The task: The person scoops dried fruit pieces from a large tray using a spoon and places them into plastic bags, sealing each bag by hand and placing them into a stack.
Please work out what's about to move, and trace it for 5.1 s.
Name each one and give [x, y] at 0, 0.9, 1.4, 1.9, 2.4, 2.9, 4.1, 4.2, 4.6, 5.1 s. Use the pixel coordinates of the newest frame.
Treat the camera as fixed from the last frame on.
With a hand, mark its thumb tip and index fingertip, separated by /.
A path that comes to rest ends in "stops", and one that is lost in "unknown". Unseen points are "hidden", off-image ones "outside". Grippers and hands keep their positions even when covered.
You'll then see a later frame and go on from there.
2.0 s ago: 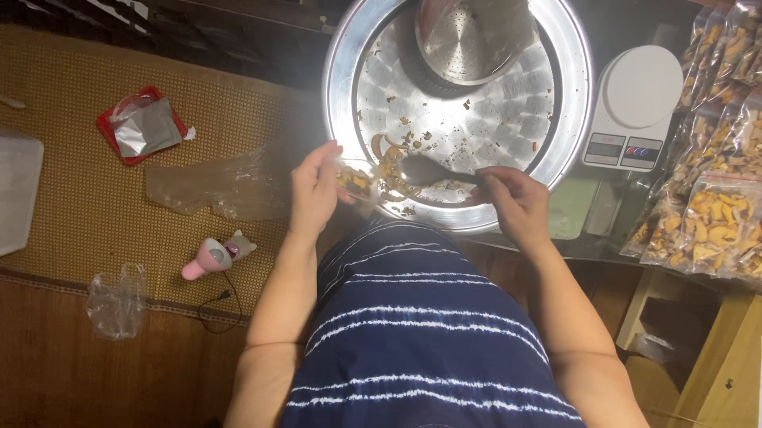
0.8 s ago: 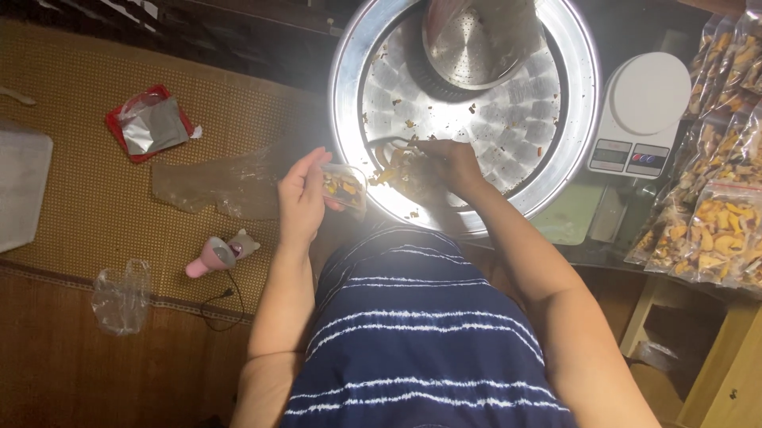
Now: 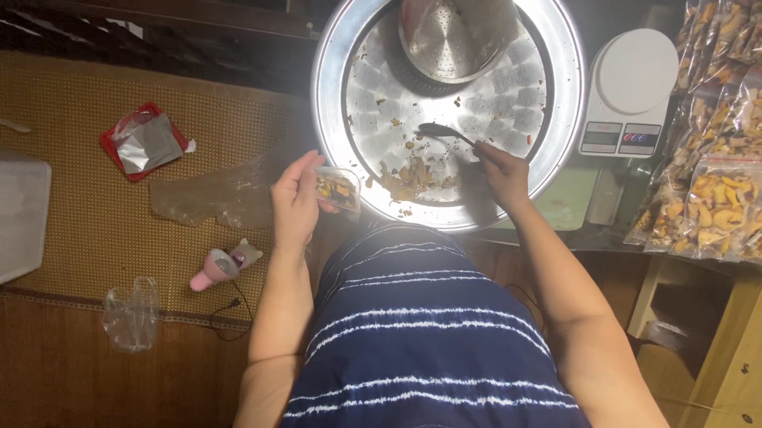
metal spoon: [452, 133] [443, 172] [400, 184] [400, 140] [416, 170] [455, 166] [440, 170] [439, 161] [437, 140] [430, 163]
small zip bag of dried fruit: [336, 190] [360, 189] [373, 192] [347, 189] [342, 188] [343, 188] [359, 189] [361, 188] [363, 188] [351, 188]
left hand: [307, 170]/[313, 153] [333, 171]/[341, 154] [351, 165]/[357, 151] [320, 174]/[326, 157] [312, 170]/[318, 153] [313, 171]/[320, 154] [333, 168]/[340, 153] [337, 170]/[344, 153] [340, 171]/[345, 155] [323, 172]/[329, 155]
right hand: [484, 158]/[478, 143] [478, 185]/[473, 174] [440, 205]/[426, 192] [441, 162]/[424, 145] [461, 182]/[443, 175] [501, 191]/[483, 176] [481, 185]/[475, 175] [485, 183]/[478, 170] [468, 179]/[465, 160] [460, 179]/[454, 167]

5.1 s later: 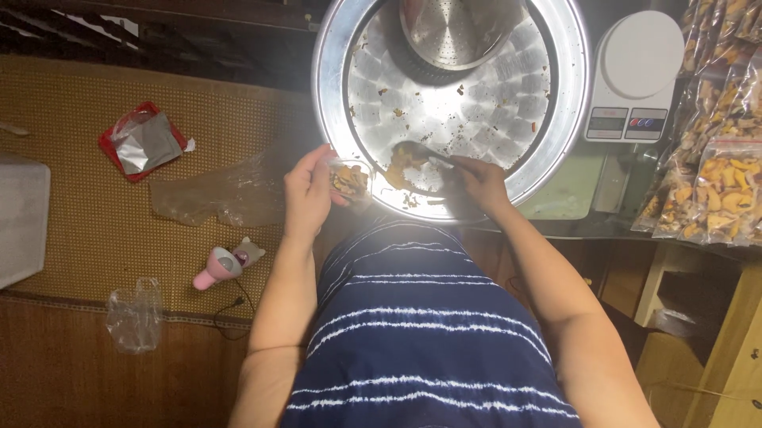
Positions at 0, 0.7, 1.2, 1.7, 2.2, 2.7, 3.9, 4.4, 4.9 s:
metal spoon: [430, 156] [436, 153] [385, 172] [389, 179] [431, 202] [455, 186] [410, 177] [431, 144] [481, 79]
small zip bag of dried fruit: [350, 181] [353, 179] [363, 177] [331, 176] [332, 179] [336, 177] [332, 181] [357, 169] [358, 162]
left hand: [322, 165]/[328, 149] [326, 162]/[333, 145] [339, 157]/[344, 143] [302, 163]/[306, 144] [303, 164]/[309, 147] [306, 162]/[313, 146] [303, 167]/[309, 151] [331, 154]/[339, 136] [332, 152]/[338, 133]
right hand: [460, 171]/[454, 158] [479, 162]/[472, 154] [438, 195]/[417, 183] [431, 189]/[412, 184] [474, 225]/[461, 210] [498, 208]/[485, 189] [436, 187]/[431, 179] [481, 167]/[470, 153] [505, 111]/[502, 96]

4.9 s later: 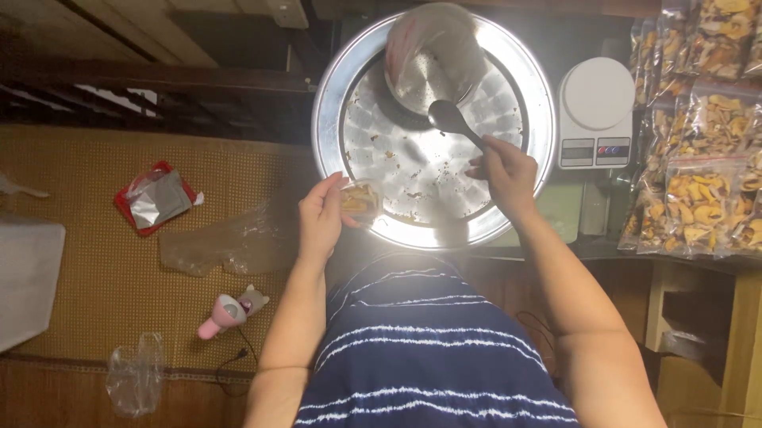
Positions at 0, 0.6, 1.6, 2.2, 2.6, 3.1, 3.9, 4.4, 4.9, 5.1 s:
metal spoon: [461, 126] [401, 66] stops
small zip bag of dried fruit: [358, 200] [374, 176] [400, 186] [464, 206] [504, 212] [483, 206] [476, 206] [477, 202] [468, 188] [456, 164]
left hand: [335, 191]/[340, 175] [357, 162]/[362, 147] [372, 175]/[376, 154] [452, 194]/[451, 178] [482, 212]/[498, 201] [483, 204]/[484, 178] [472, 185]/[469, 184] [473, 178]/[474, 170] [454, 155]/[477, 149] [415, 129]/[409, 112]
right hand: [487, 151]/[484, 138] [433, 163]/[430, 143] [459, 190]/[458, 183] [520, 191]/[528, 168] [530, 220]/[532, 210] [525, 191]/[530, 187] [516, 185]/[519, 188] [506, 192]/[513, 181] [517, 172]/[495, 175] [490, 156]/[477, 153]

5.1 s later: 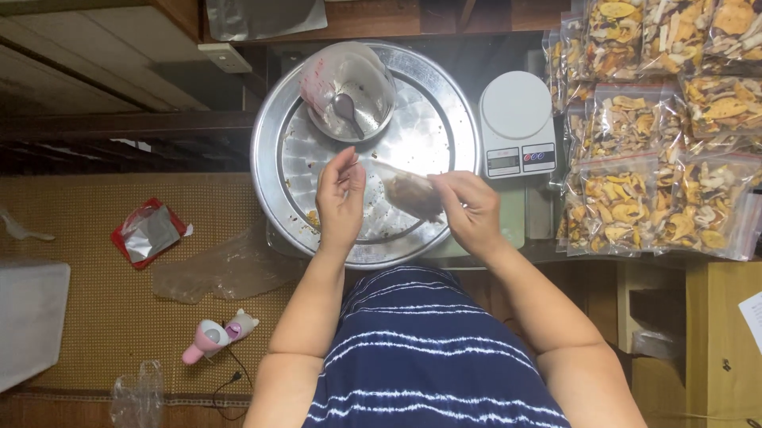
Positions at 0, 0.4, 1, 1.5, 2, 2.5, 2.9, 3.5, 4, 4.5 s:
small zip bag of dried fruit: [411, 194] [401, 191] [417, 222] [431, 241] [435, 248] [431, 237] [435, 219] [501, 117] [501, 117] [499, 111]
left hand: [362, 170]/[359, 153] [373, 191]/[372, 183] [411, 204]/[416, 195] [433, 234]/[431, 219] [435, 239]/[436, 228] [432, 218]/[433, 214] [428, 209]/[408, 167] [367, 216]/[361, 197] [314, 213]/[310, 200] [318, 217]/[315, 204]
right hand: [437, 184]/[426, 182] [426, 184]/[419, 183] [438, 215]/[442, 191] [434, 232]/[442, 221] [435, 241]/[443, 233] [432, 220]/[435, 216] [462, 197]/[463, 193] [512, 177]/[508, 177] [521, 201]/[515, 202] [508, 140]/[508, 142]

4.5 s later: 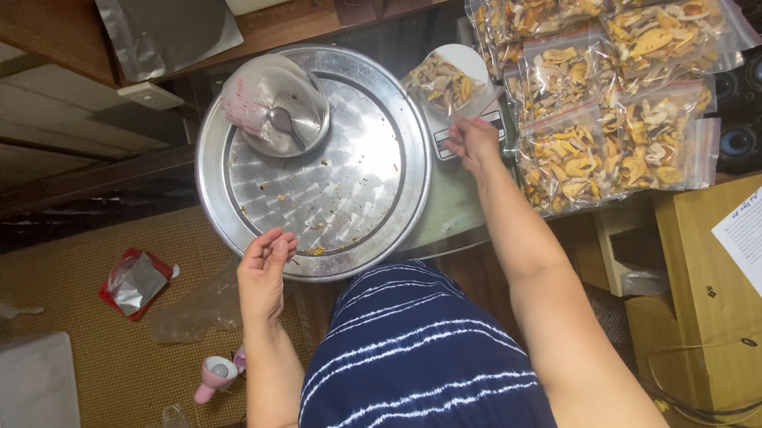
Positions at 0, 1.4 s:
small zip bag of dried fruit: [446, 89] [658, 69]
left hand: [282, 242]/[277, 229] [435, 178]/[423, 158]
right hand: [461, 116]/[462, 118] [642, 86]/[708, 80]

